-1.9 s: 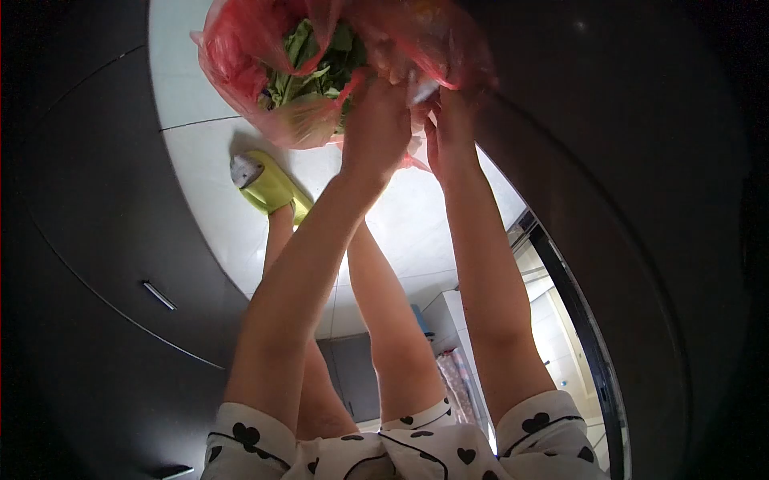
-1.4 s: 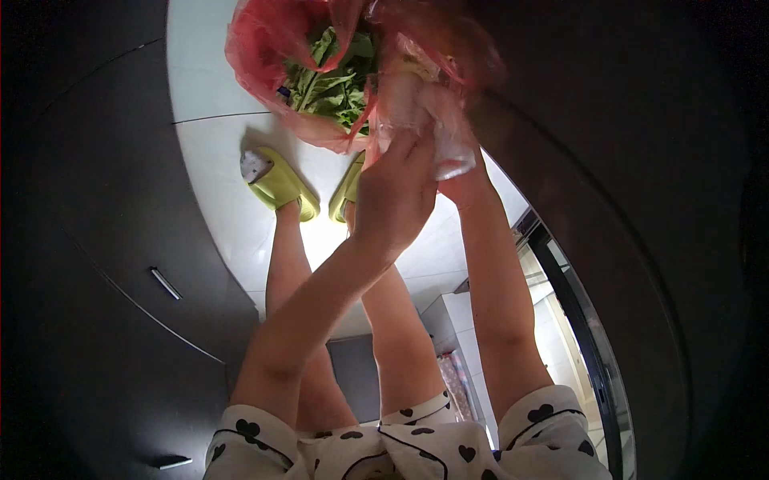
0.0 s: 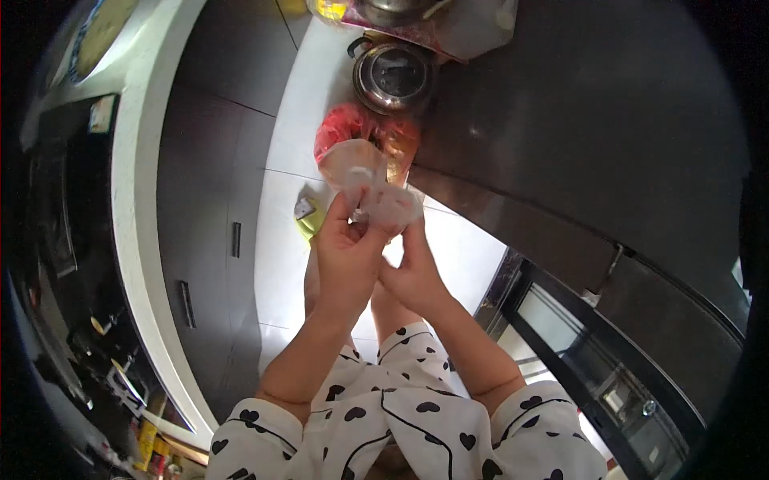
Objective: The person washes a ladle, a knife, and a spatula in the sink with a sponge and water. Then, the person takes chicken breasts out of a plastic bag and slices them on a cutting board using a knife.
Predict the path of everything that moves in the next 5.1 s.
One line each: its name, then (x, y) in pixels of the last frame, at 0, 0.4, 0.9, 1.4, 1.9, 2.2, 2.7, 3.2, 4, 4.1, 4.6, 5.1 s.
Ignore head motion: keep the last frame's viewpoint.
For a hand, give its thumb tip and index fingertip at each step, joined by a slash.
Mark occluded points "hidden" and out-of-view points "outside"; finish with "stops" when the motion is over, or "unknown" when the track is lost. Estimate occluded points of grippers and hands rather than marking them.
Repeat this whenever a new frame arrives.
clear plastic bag: (364, 182) (344, 248) (328, 470) outside outside outside outside outside stops
left hand: (389, 212)/(378, 183) (348, 351)/(346, 322) outside outside outside outside outside outside outside outside outside outside
right hand: (380, 245)/(387, 199) (380, 308)/(365, 283) outside outside outside outside outside outside (218, 472)/(217, 469) (216, 474)/(216, 472) outside outside

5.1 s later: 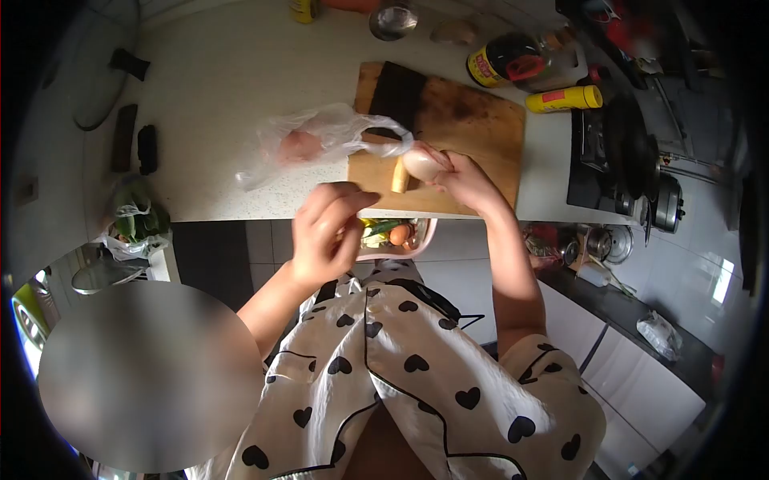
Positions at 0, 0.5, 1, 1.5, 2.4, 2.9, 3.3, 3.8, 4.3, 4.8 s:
larger raw chicken breast: (424, 163) (439, 153) (440, 156) (435, 164) (437, 171) (441, 163) (434, 173) (425, 185) (407, 161) (403, 156)
cleaver with wooden handle: (396, 110) (396, 110) (396, 110) (396, 110) (447, 123) (480, 147) (470, 145) (457, 156) (440, 151) (443, 139)
left hand: (346, 215)/(367, 194) (356, 149)/(355, 130) (356, 158)/(349, 137) (349, 174)/(346, 146) (392, 204)/(398, 184) (438, 159)/(416, 143) (415, 167)/(399, 166) (412, 182)/(406, 174) (395, 178)/(386, 170) (401, 169)/(383, 148)
right hand: (432, 178)/(422, 166) (443, 172)/(453, 141) (441, 182)/(453, 148) (430, 197)/(449, 159) (447, 171)/(459, 151) (490, 188)/(498, 177) (491, 185)/(497, 170) (479, 195)/(486, 179) (463, 196)/(470, 179) (455, 188)/(450, 166)

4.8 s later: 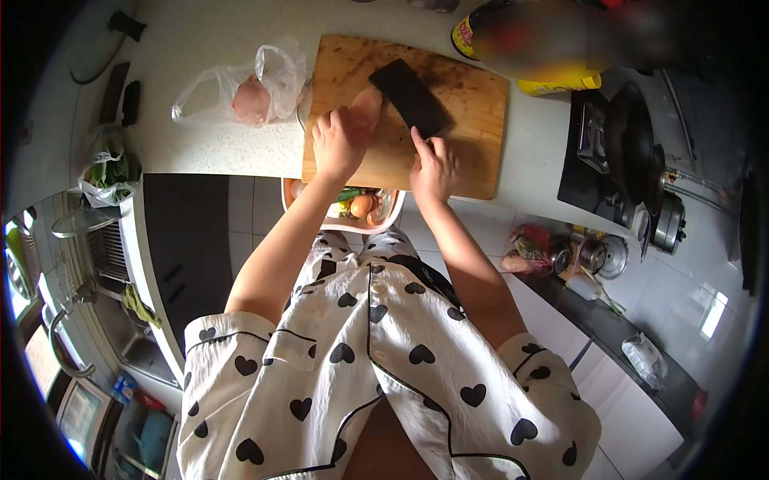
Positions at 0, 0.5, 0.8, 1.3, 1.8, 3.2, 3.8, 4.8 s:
clear plastic bag: (250, 92) (250, 92) (250, 92) (266, 94) (256, 93) (249, 104) (256, 106) (263, 91)
larger raw chicken breast: (362, 114) (362, 126) (284, 119) (264, 82) (249, 79) (249, 79) hidden (260, 102)
smaller raw chicken breast: (250, 102) (250, 102) (250, 102) (250, 102) (250, 102) (250, 102) hidden (379, 136)
left hand: (363, 130)/(344, 107) (367, 131)/(352, 125) (278, 129)/(283, 118) (262, 70)/(269, 66) (243, 83)/(248, 75) (219, 90)/(219, 80) (216, 78)/(232, 75) (384, 140)/(381, 135)
right hand: (422, 157)/(416, 131) (364, 150)/(375, 123) (292, 142)/(297, 110) (267, 62)/(262, 69) (271, 101)/(263, 85) (274, 77)/(268, 67) (264, 71)/(267, 61) (395, 149)/(395, 118)

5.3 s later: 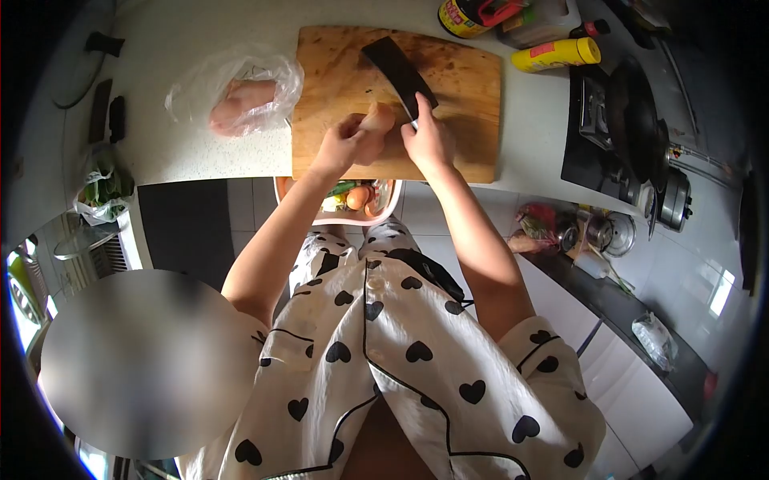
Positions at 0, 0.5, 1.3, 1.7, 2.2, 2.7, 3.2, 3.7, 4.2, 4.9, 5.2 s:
smaller raw chicken breast: (371, 130) (372, 122) (372, 118) (371, 119) (371, 119) (357, 133) stops
cleaver with wooden handle: (402, 84) (393, 120) (384, 125) (369, 114) (366, 100) (379, 125) (364, 131) (360, 128) (356, 130) (362, 133) (350, 133)
left hand: (368, 134)/(372, 123) (358, 136)/(353, 116) (359, 129)/(349, 116) (360, 131)/(350, 114) (365, 132)/(353, 115) (345, 139)/(326, 126) (350, 151)/(350, 133) (348, 150)/(345, 135) stops
right hand: (408, 125)/(420, 96) (410, 161)/(418, 173) (404, 160)/(413, 173) (388, 147)/(397, 158) (384, 131)/(391, 140) (398, 163)/(410, 173) (391, 165)/(404, 173) (383, 160)/(395, 166) (378, 162)/(386, 166) (391, 168)/(404, 176) (376, 166)/(388, 174)

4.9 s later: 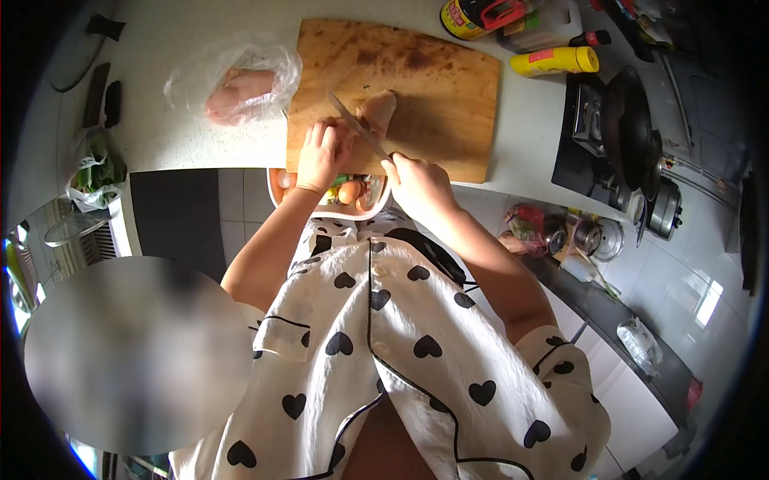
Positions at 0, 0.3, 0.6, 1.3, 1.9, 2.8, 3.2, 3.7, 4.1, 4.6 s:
cleaver with wooden handle: (359, 128) (347, 127) (344, 125) (360, 116) (358, 134) (340, 127) (361, 113) (358, 130) (347, 124) (344, 132)
right hand: (386, 164)/(398, 173) (371, 161)/(383, 170) (371, 159)/(379, 167) (380, 153)/(391, 164) (383, 170)/(396, 178) (365, 164)/(373, 166) (381, 151)/(391, 161) (383, 166)/(396, 176) (370, 159)/(382, 167) (368, 165)/(380, 175)

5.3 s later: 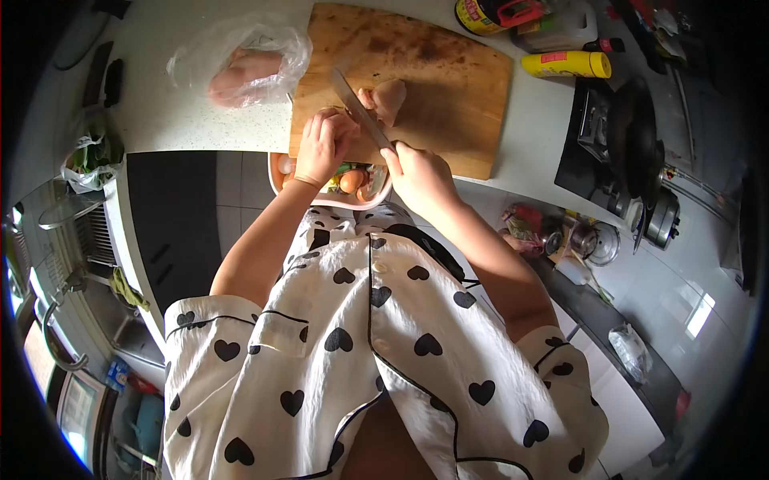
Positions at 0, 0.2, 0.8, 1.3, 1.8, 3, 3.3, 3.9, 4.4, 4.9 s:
cleaver with wooden handle: (363, 114) (361, 123) (351, 117) (340, 108) (357, 124) (334, 110) (344, 102) (356, 123) (345, 120) (334, 109)
right hand: (387, 152)/(398, 166) (388, 161)/(400, 173) (371, 148)/(384, 159) (358, 142)/(370, 151) (382, 163)/(396, 176) (357, 144)/(368, 153) (361, 134)/(374, 145) (379, 161)/(391, 172) (365, 155)/(376, 164) (356, 145)/(366, 154)

